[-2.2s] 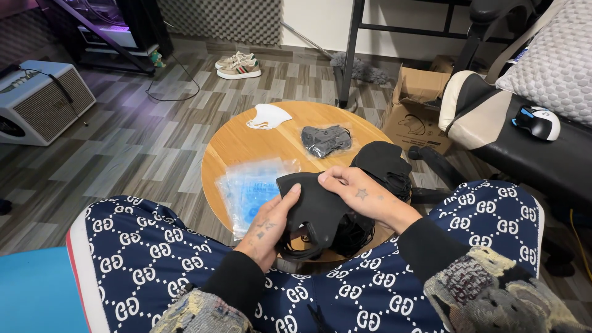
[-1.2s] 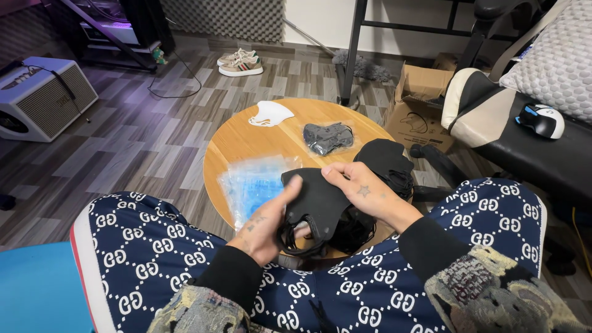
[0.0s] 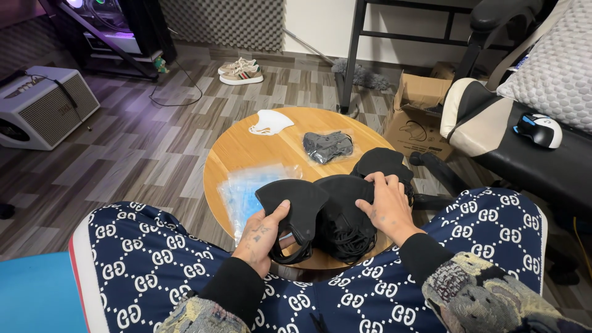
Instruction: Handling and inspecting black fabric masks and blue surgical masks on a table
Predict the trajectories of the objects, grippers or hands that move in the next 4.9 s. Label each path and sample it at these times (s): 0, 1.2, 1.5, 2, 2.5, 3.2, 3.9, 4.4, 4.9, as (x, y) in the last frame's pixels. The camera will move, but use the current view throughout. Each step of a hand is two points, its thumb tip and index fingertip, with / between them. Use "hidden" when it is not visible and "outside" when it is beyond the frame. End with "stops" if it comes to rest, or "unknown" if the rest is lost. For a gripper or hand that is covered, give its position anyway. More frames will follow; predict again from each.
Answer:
stack of black fabric masks: (293, 207) (302, 211) (305, 210) (313, 211) (313, 213) (311, 216) (298, 211) (297, 212) (289, 202)
left hand: (291, 200)/(289, 207) (303, 199)/(299, 204) (311, 197)/(311, 205) (303, 190)/(313, 203) (282, 186)/(292, 178) (311, 206)/(308, 217) (298, 201)/(294, 215) (297, 200)/(294, 214) (303, 197)/(304, 209)
right hand: (358, 204)/(368, 182) (336, 186)/(337, 186) (334, 190)/(336, 189) (329, 183)/(330, 181) (326, 190)/(316, 202) (324, 190)/(316, 201) (352, 206)/(361, 181) (367, 183)/(367, 178) (343, 193)/(336, 194)

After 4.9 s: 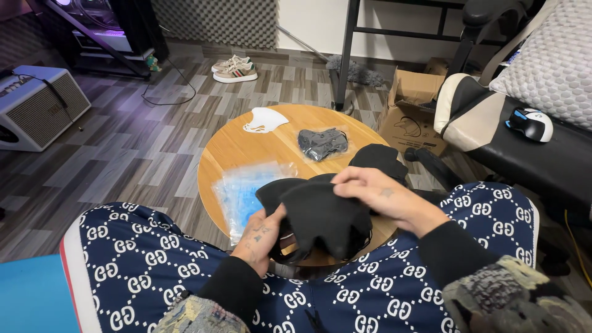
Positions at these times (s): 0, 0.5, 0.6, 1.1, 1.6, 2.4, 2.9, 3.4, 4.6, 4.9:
stack of black fabric masks: (282, 200) (300, 210) (300, 210) (309, 210) (307, 215) (297, 210) (287, 209) (286, 206) (300, 208) (306, 207)
left hand: (296, 194)/(297, 207) (307, 198)/(306, 208) (307, 195)/(308, 205) (304, 186)/(297, 205) (274, 185)/(289, 178) (297, 197)/(291, 210) (284, 197)/(281, 210) (282, 196)/(280, 207) (274, 177)/(298, 194) (296, 186)/(301, 198)
right hand: (336, 190)/(329, 191) (320, 190)/(321, 187) (321, 191)/(323, 188) (317, 186)/(311, 192) (318, 190)/(308, 204) (330, 175)/(326, 186) (343, 202)/(354, 177) (356, 180)/(360, 175) (323, 188)/(326, 185) (322, 182)/(319, 183)

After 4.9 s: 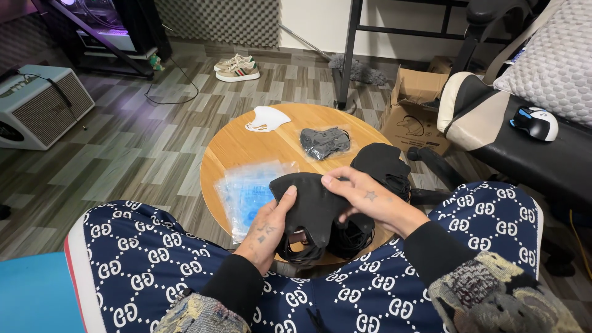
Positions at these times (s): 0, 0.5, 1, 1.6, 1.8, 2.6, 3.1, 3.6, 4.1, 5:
stack of black fabric masks: (309, 205) (312, 211) (317, 215) (326, 194) (326, 194) (329, 193) (333, 189) (339, 166) (322, 191) (304, 209)
clear plastic bag: (250, 194) (250, 194) (250, 194) (250, 194) (250, 194) (272, 196) (278, 176) hidden (288, 196) (304, 208)
left hand: (299, 184)/(304, 197) (278, 179)/(294, 172) (307, 195)/(301, 188) (249, 190)/(240, 195) (243, 202)/(239, 211) (263, 198)/(257, 189) (266, 175)/(252, 176) (288, 190)/(284, 188) (298, 199)/(297, 193) (283, 134)/(262, 116)
right hand: (325, 181)/(322, 181) (326, 184)/(314, 195) (327, 185)/(319, 195) (334, 188)/(333, 190) (335, 188)/(334, 190) (337, 185)/(338, 188) (339, 182)/(337, 180) (343, 166)/(344, 154) (317, 190)/(312, 174) (311, 207)/(313, 209)

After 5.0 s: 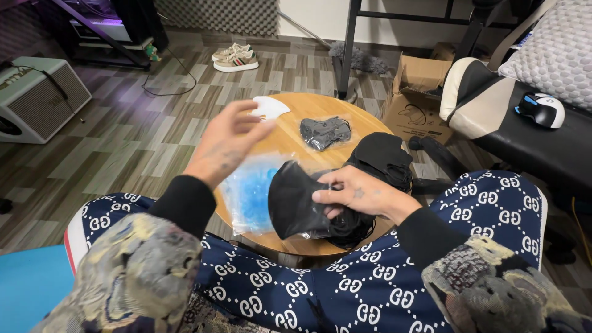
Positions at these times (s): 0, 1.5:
stack of black fabric masks: (303, 200) (335, 146)
clear plastic bag: (298, 200) (339, 124)
left hand: (281, 124)/(259, 105) (308, 139)/(298, 146)
right hand: (311, 198)/(313, 201) (351, 175)/(356, 174)

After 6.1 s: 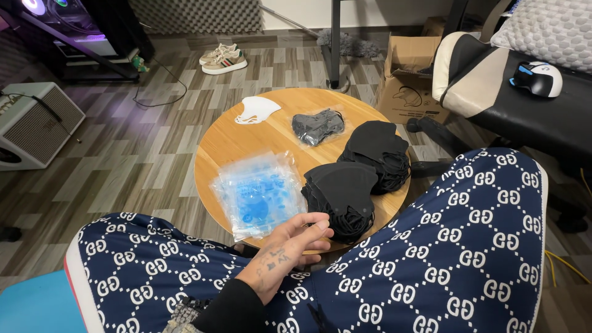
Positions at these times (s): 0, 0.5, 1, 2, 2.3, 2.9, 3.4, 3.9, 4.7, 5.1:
small bunch of black fabric masks: (342, 188) (342, 188) (342, 188) (342, 188) (339, 188) (301, 216) (278, 214) (279, 216) (281, 216) (270, 214)
left hand: (325, 220)/(333, 221) (326, 222)/(334, 223) (318, 211)/(325, 214) (291, 208)/(298, 208) (287, 204)/(295, 205) (297, 183)/(315, 185) (269, 196)/(285, 200) (269, 199)/(285, 201) (268, 200)/(281, 198) (269, 193)/(281, 190)

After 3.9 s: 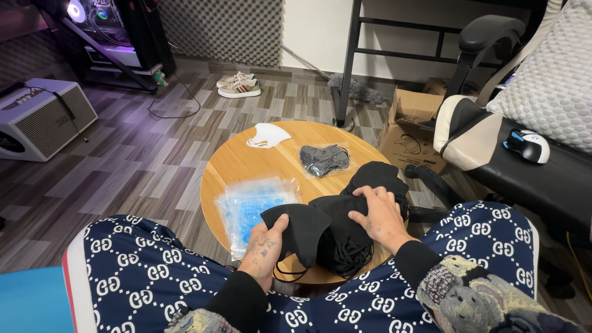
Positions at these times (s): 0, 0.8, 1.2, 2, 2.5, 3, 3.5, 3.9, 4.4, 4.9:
small bunch of black fabric masks: (299, 228) (301, 229) (293, 225) (318, 230) (326, 227) (326, 228) (304, 224) (304, 226) (303, 227) (299, 224)
single black fabric mask: hidden hidden hidden hidden hidden hidden (345, 216) (345, 216) (346, 213) (360, 205)
left hand: (284, 215)/(297, 219) (284, 215)/(293, 216) (286, 209)/(295, 208) (306, 190)/(295, 207) (295, 200)/(298, 192) (310, 197)/(317, 204) (294, 214)/(305, 214) (291, 215)/(301, 218) (290, 215)/(300, 218) (290, 209)/(290, 218)
right hand: (351, 214)/(355, 196) (366, 188)/(363, 185) (346, 198)/(339, 206) (326, 203)/(322, 198) (335, 199)/(327, 205) (331, 199)/(327, 207) (349, 201)/(346, 199) (354, 218)/(360, 197) (358, 211)/(363, 197) (377, 183)/(375, 183)

